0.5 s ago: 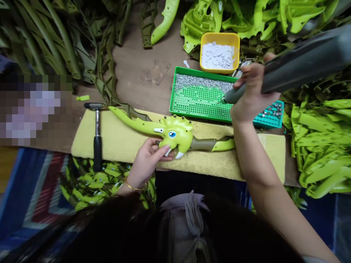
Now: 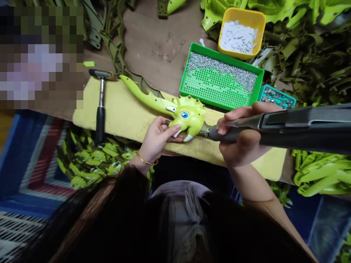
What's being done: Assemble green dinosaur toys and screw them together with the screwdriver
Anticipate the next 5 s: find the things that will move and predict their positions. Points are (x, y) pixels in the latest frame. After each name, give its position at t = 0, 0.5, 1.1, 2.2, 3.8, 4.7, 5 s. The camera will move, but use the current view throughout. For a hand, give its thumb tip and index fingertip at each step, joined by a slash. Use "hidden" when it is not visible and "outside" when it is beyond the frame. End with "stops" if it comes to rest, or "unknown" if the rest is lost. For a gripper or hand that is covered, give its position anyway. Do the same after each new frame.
gray electric screwdriver: (285, 128) (291, 78) (294, 48) (319, 47) hidden (285, 43) (287, 43)
green dinosaur toy with blue eye: (188, 118) (190, 119) (194, 119) (199, 118) (200, 119) stops
left hand: (184, 127)/(171, 125) (185, 127)/(173, 126) (190, 128)/(179, 126) (194, 128)/(183, 127) (196, 139)/(185, 126) stops

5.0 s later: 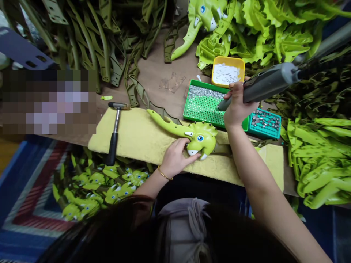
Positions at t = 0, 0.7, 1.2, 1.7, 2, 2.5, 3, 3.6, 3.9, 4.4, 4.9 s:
gray electric screwdriver: (262, 85) (264, 86) (251, 120) (253, 126) (259, 133) (236, 120) (262, 83) (232, 76) (231, 77) (236, 116) (246, 94)
green dinosaur toy with blue eye: (202, 140) (203, 139) (203, 141) (199, 139) (199, 139) (199, 140) (209, 144) (211, 145) (211, 146) (206, 149) (210, 147)
left hand: (199, 154)/(191, 144) (199, 154)/(193, 143) (200, 154)/(192, 144) (192, 143)/(189, 138) (191, 144)/(194, 144) (167, 119)/(160, 119) (176, 128)/(167, 125) (182, 130)/(173, 127) stops
right hand: (239, 84)/(239, 84) (246, 82)/(250, 78) (213, 131)/(220, 108) (218, 142)/(223, 113) (221, 155)/(221, 119) (199, 129)/(207, 109) (216, 94)/(226, 81) (212, 81)/(214, 81) (208, 83)/(210, 80) (201, 127)/(211, 100) (207, 99)/(215, 85)

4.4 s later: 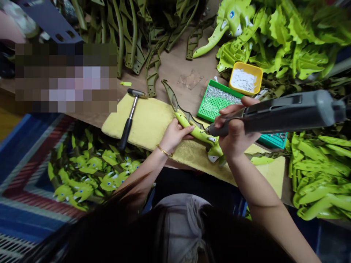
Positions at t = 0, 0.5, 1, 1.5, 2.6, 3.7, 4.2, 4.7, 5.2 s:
gray electric screwdriver: (274, 115) (286, 98) (259, 81) (248, 76) (300, 111) stops
green dinosaur toy with blue eye: (217, 147) (222, 146) (222, 145) (210, 143) (193, 161) (169, 130) (174, 125) (143, 127) (85, 163)
left hand: (197, 126)/(188, 121) (197, 126)/(188, 122) (189, 116)/(183, 116) (191, 119)/(184, 118) (155, 152)/(176, 149) (164, 152)/(171, 160) (171, 149)/(175, 154) (140, 154)/(149, 155) (93, 191)/(93, 191)
right hand: (235, 121)/(247, 98) (240, 97)/(245, 86) (233, 80)/(233, 72) (207, 81)/(211, 67) (237, 82)/(243, 82) (230, 149)/(229, 144) (182, 144)/(182, 139) (150, 140)/(152, 132) (112, 148)/(120, 143)

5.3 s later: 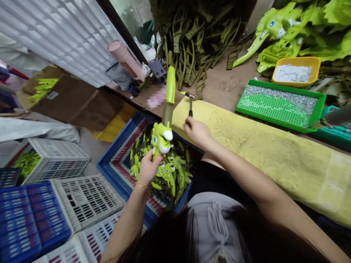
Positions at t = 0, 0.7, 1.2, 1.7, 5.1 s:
green dinosaur toy with blue eye: (162, 137) (178, 150) (174, 146) (176, 145) (148, 161)
hammer with black handle: (191, 111) (224, 125) (244, 103) (219, 138) (208, 121)
left hand: (162, 154)/(160, 154) (174, 161)/(162, 164) (171, 157)/(159, 159) (173, 157)/(161, 159) (149, 164)/(145, 165)
right hand: (187, 125)/(187, 121) (233, 155)/(228, 141) (247, 131)/(242, 115) (230, 153)/(224, 142) (218, 144)/(216, 138)

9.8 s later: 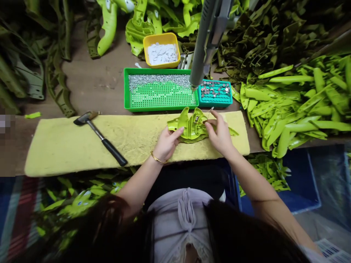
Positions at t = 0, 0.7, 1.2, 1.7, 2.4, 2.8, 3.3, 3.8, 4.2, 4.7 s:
lime green dinosaur half shell: (193, 126) (192, 131) (193, 133) (197, 134) (197, 131) (201, 130) (197, 134) (195, 132) (195, 129) (189, 134)
olive curved plastic limb: (58, 84) (58, 84) (47, 73) (147, 126) (136, 137) (148, 136) (155, 135) (152, 132) (152, 123) (152, 136)
left hand: (187, 129)/(185, 124) (196, 163)/(192, 148) (65, 107)/(73, 101) (178, 150)/(179, 138) (177, 143)/(180, 127) (195, 136)/(194, 119) (191, 135)/(192, 120) (189, 137)/(191, 127) (148, 135)/(144, 134) (144, 139)/(139, 142)
right hand: (208, 123)/(211, 110) (197, 140)/(194, 137) (199, 136)/(201, 134) (202, 136)/(201, 134) (203, 137)/(199, 134) (204, 139)/(200, 137) (197, 131)/(194, 127) (194, 132)/(192, 128) (196, 130)/(194, 125) (189, 126)/(186, 119)

